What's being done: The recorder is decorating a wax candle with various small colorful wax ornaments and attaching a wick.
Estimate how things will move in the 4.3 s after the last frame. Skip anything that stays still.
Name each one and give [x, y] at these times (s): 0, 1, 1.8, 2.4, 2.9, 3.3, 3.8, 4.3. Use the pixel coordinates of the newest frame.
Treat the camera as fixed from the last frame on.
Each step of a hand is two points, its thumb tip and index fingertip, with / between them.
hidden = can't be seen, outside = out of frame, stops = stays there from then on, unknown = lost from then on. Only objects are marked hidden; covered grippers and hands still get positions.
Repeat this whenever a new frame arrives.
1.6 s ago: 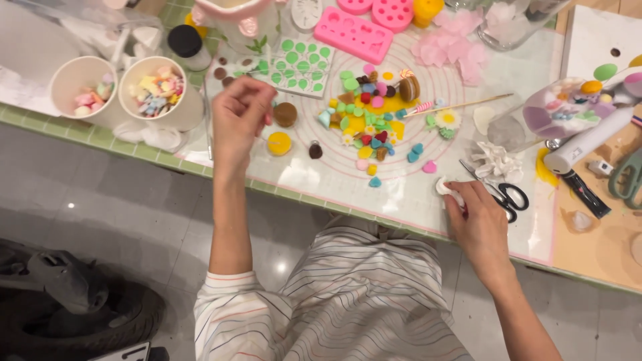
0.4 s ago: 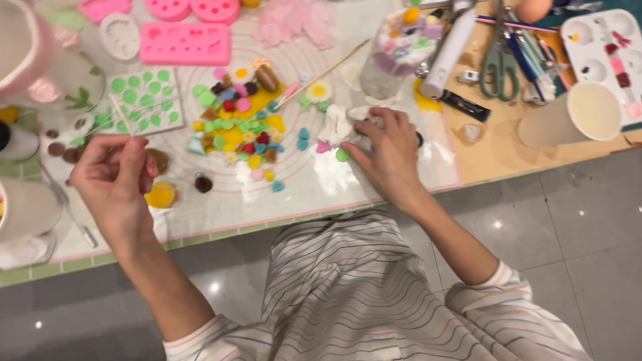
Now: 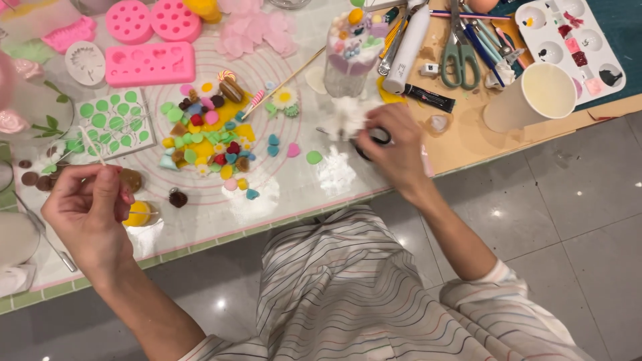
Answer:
white candle wick string: [94, 148] hidden [268, 137] [153, 30] outside outside [179, 28] [148, 84]
crumpled white tissue: [347, 118] [456, 77] stops
left hand: [108, 167]/[110, 176] [175, 174]/[180, 173] [258, 148]/[252, 140] [97, 26]/[81, 21] unknown
right hand: [365, 131]/[372, 127] [371, 161]/[367, 148] [275, 145]/[268, 135] [198, 34]/[196, 41] outside outside outside/[188, 8] [153, 47]/[152, 47]

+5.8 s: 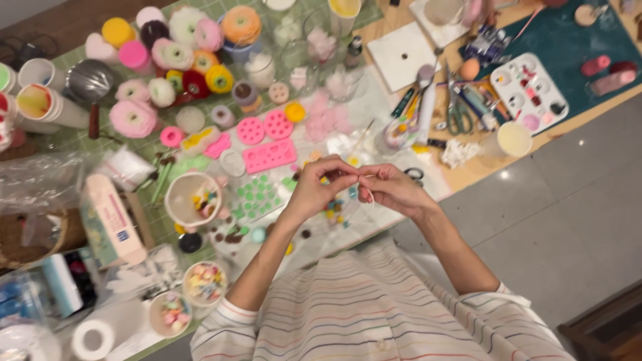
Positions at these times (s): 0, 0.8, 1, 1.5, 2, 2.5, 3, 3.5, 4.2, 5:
white candle wick string: [369, 193] [468, 84] [459, 74] [442, 51] outside outside outside hidden hidden hidden
small metal wick tab: [358, 178] [472, 62] [463, 57] [444, 58] hidden hidden hidden hidden hidden hidden
left hand: [356, 180]/[357, 174] [465, 93]/[460, 95] [466, 71]/[460, 73] [444, 44]/[441, 43] outside outside outside outside [436, 5]/[436, 7] [428, 22]/[428, 25]
right hand: [365, 178]/[353, 178] [479, 69]/[478, 63] [475, 65]/[475, 62] [457, 60]/[458, 59] [437, 78]/[433, 77] [437, 31]/[436, 30] [423, 35]/[425, 35] [425, 35]/[426, 34] [425, 38]/[427, 37] [425, 43]/[426, 39]

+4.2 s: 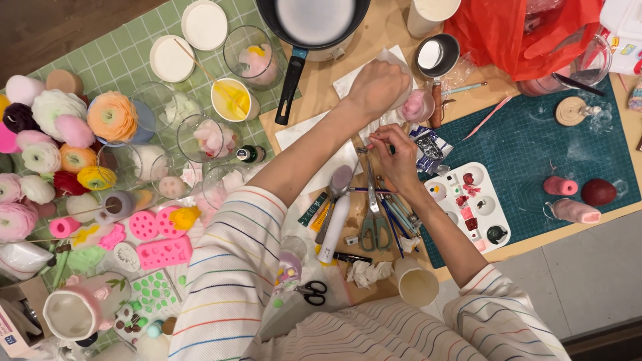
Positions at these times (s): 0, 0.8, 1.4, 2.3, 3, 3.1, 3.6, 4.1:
white candle wick string: hidden hidden hidden hidden [313, 222] [297, 249] [268, 317] [259, 325]
small metal wick tab: hidden hidden hidden hidden [386, 182] [370, 210] [289, 293] [279, 304]
left hand: [392, 86]/[393, 87] [393, 86]/[396, 86] [396, 87]/[398, 89] [385, 83]/[394, 76] [284, 209]/[301, 196] [280, 260]/[293, 241] [249, 349]/[250, 322] [246, 350]/[244, 337]
right hand: [371, 138]/[374, 137] [373, 141]/[373, 138] [375, 136]/[376, 134] [376, 139]/[377, 138] [400, 184]/[390, 178] [384, 216]/[373, 208] [300, 302]/[290, 286] [283, 312]/[280, 295]

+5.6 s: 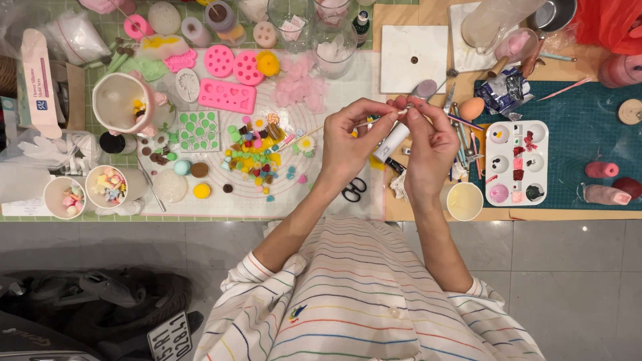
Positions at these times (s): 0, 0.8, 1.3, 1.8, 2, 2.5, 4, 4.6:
white candle wick string: [389, 114] [386, 116] [384, 129] [385, 133] [385, 133] [387, 132] [385, 136] [389, 145]
small metal wick tab: [406, 108] [401, 112] [409, 128] [410, 137] [411, 137] [412, 136] [408, 133] [410, 143]
left hand: [390, 117]/[393, 112] [393, 118]/[388, 116] [397, 133]/[394, 127] [401, 139]/[398, 133] [402, 137]/[400, 132] [404, 138]/[401, 131] [407, 143]/[406, 128] [407, 152]/[404, 140]
right hand: [414, 113]/[411, 102] [409, 119]/[407, 107] [414, 133]/[421, 118] [408, 144]/[416, 131] [409, 143]/[416, 130] [412, 143]/[419, 130] stops

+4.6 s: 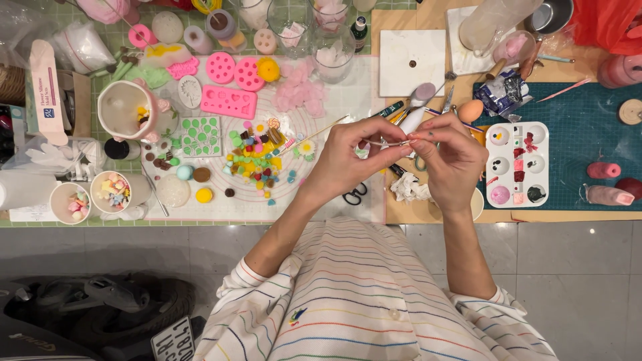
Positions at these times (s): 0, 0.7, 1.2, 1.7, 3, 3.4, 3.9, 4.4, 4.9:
white candle wick string: [386, 144] [407, 138] [418, 132] [404, 138] [337, 235] [341, 226] [337, 220] [336, 228] [337, 230]
small metal wick tab: [407, 142] [398, 141] [399, 142] hidden hidden hidden hidden [329, 207] [327, 209]
left hand: [405, 151]/[402, 139] [395, 149]/[392, 141] [393, 149]/[398, 143] [370, 151]/[376, 142] [320, 214]/[333, 209] [319, 204]/[329, 205] [322, 204]/[327, 205] [326, 207]/[326, 208] [324, 210]/[326, 203]
right hand: [412, 141]/[417, 134] [445, 126]/[445, 126] [404, 142]/[399, 135] [436, 143]/[429, 140] [348, 209]/[343, 206] [348, 206]/[346, 200] [339, 207]/[336, 200] [338, 209]/[335, 203] [337, 212]/[333, 207]

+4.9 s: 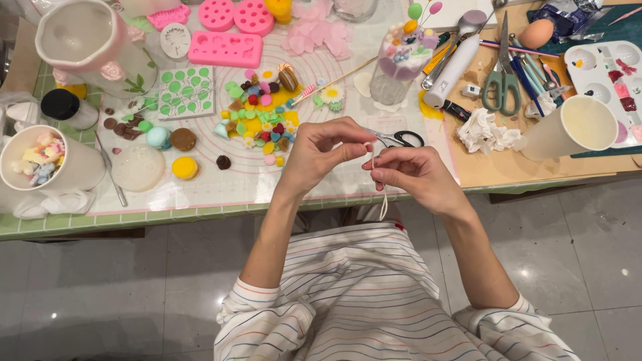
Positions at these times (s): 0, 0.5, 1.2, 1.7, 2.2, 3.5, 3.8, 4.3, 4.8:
white candle wick string: [383, 199] [390, 198] [403, 193] [400, 201] [406, 197] [417, 197] [406, 179] [416, 199] [416, 204]
small metal wick tab: [369, 146] hidden hidden hidden [382, 147] [393, 156] [394, 164] [393, 168] [395, 162]
left hand: [363, 150]/[368, 134] [364, 151]/[367, 144] [366, 147]/[373, 136] [375, 153]/[377, 144] [369, 142]/[375, 134] [365, 147]/[373, 142] [372, 160]/[382, 169] [382, 166]/[384, 162] [387, 168]/[391, 155]
right hand: [378, 174]/[371, 169] [380, 171]/[367, 161] [389, 159]/[377, 152] [380, 162]/[371, 161] [388, 155]/[379, 151] [400, 164]/[395, 158] [403, 166]/[400, 158] [402, 169]/[397, 166] [400, 168]/[394, 171]

